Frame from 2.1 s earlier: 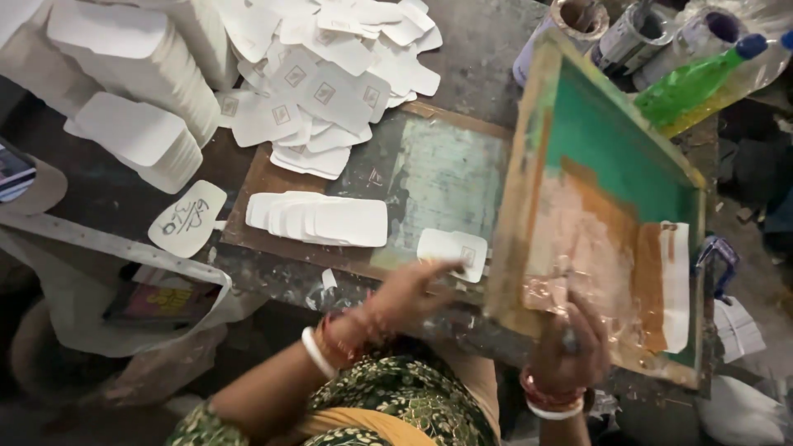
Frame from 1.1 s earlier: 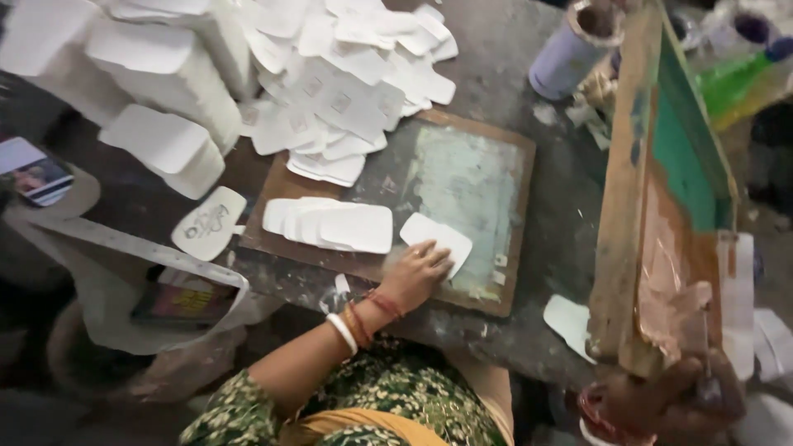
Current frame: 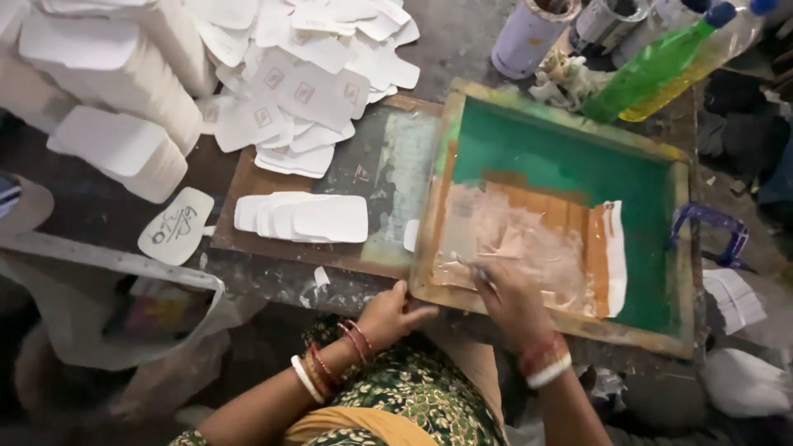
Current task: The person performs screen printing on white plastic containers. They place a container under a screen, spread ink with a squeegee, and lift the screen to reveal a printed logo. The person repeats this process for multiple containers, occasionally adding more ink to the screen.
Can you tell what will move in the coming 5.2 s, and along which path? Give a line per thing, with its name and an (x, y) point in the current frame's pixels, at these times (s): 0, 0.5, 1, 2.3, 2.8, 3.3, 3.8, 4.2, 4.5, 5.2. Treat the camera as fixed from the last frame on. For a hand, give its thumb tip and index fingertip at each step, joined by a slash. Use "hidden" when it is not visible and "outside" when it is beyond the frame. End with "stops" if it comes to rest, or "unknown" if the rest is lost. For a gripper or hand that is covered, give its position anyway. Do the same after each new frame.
wooden screen printing frame: (560, 217) (560, 217) (580, 189) (639, 160) (639, 168) (633, 179) (547, 223) (547, 223) (553, 217) (607, 160)
small ink squeegee: (477, 264) (453, 271) (547, 272) (688, 290) (679, 278) (675, 284) (464, 261) (448, 250) (461, 274) (623, 267)
flat white container piece: (411, 235) (411, 235) (443, 246) (543, 296) stops
flat white container piece: (331, 218) (331, 218) (331, 218) (370, 207) (416, 232) (435, 237) (405, 236) (405, 236) (405, 236) (279, 30)
left hand: (430, 296)/(413, 299) (421, 308)/(398, 298) (429, 242)/(422, 220) (402, 226)/(400, 221) (438, 258)/(442, 248) (455, 272)/(464, 264) (428, 310)/(409, 305) (419, 312)/(394, 301) (427, 309)/(413, 297) (364, 175)/(343, 161)
right hand: (477, 275)/(475, 264) (461, 293)/(446, 273) (550, 293)/(559, 285) (689, 320)/(701, 314) (686, 318)/(703, 314) (682, 320)/(703, 316) (468, 265)/(468, 255) (450, 271)/(440, 253) (466, 293)/(463, 277) (621, 302)/(636, 298)

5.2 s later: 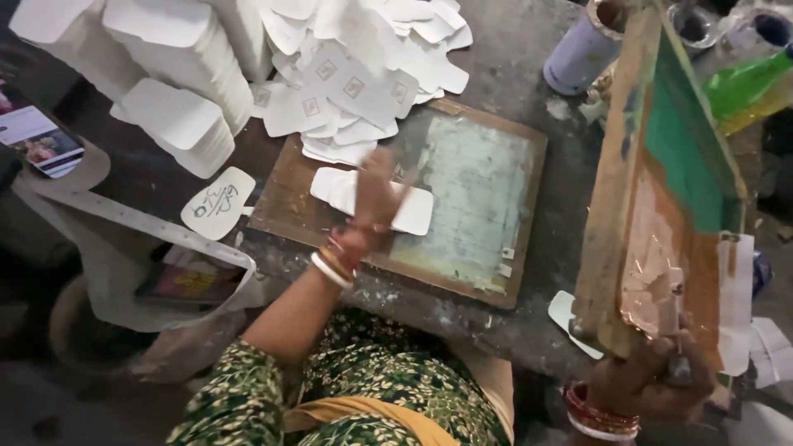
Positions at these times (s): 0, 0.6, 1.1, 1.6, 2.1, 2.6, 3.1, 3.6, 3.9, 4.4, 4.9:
wooden screen printing frame: (663, 198) (672, 210) (677, 214) (589, 253) (589, 253) (660, 203) (690, 211) (705, 211) (704, 217) (696, 218) (590, 256)
small ink squeegee: (669, 310) (692, 316) (693, 324) (495, 280) (476, 288) (670, 336) (743, 342) (758, 342) (762, 348) (743, 340) (499, 243)
flat white container piece: (405, 209) (458, 232) (470, 247) (442, 245) (442, 245) (475, 258) (360, 40) (352, 49) stops
flat white container piece: hidden (382, 209) (382, 209) (382, 209) (382, 209) (382, 209) (385, 217) (448, 238) (469, 236) (464, 251) (464, 251)
left hand: (409, 178)/(391, 161) (472, 269)/(479, 264) (486, 287)/(494, 284) (452, 315)/(433, 305) (443, 320)/(420, 303) (461, 243)/(454, 229) (410, 224)/(406, 204) (462, 271)/(473, 258) (477, 277)/(491, 264) (485, 305)/(497, 303) (443, 320)/(420, 301)
right hand: (663, 345)/(679, 344) (691, 362)/(705, 365) (693, 361)/(706, 363) (495, 285)/(497, 276) (473, 312)/(467, 292) (661, 345)/(673, 347) (740, 383)/(764, 387) (754, 384)/(766, 384) (756, 393)/(765, 389) (722, 378)/(732, 379) (493, 249)/(495, 242)

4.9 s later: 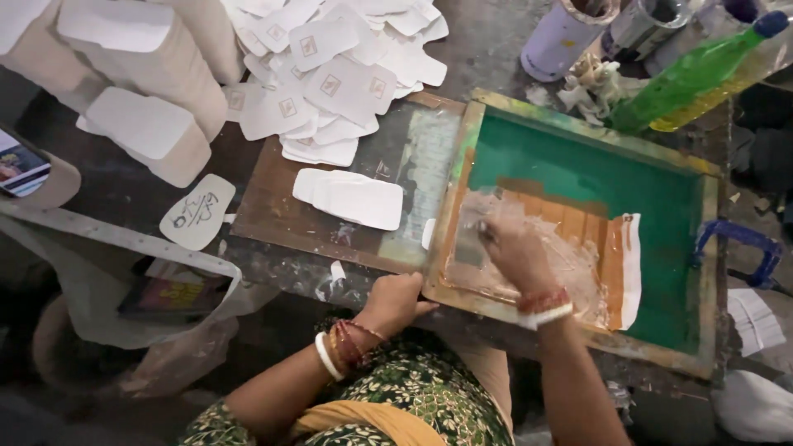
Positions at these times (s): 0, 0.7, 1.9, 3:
wooden screen printing frame: (576, 233) (607, 205) (661, 180) (572, 233)
small ink squeegee: (486, 228) (567, 289) (706, 295) (530, 281)
flat white container piece: (365, 203) (365, 203) (439, 225) (426, 237)
left hand: (436, 310)/(412, 293) (461, 297)/(459, 278) (458, 260)/(469, 246) (438, 312)/(410, 297)
right hand: (480, 234)/(482, 228) (543, 292)/(559, 285) (704, 334)/(718, 334) (523, 277)/(530, 273)

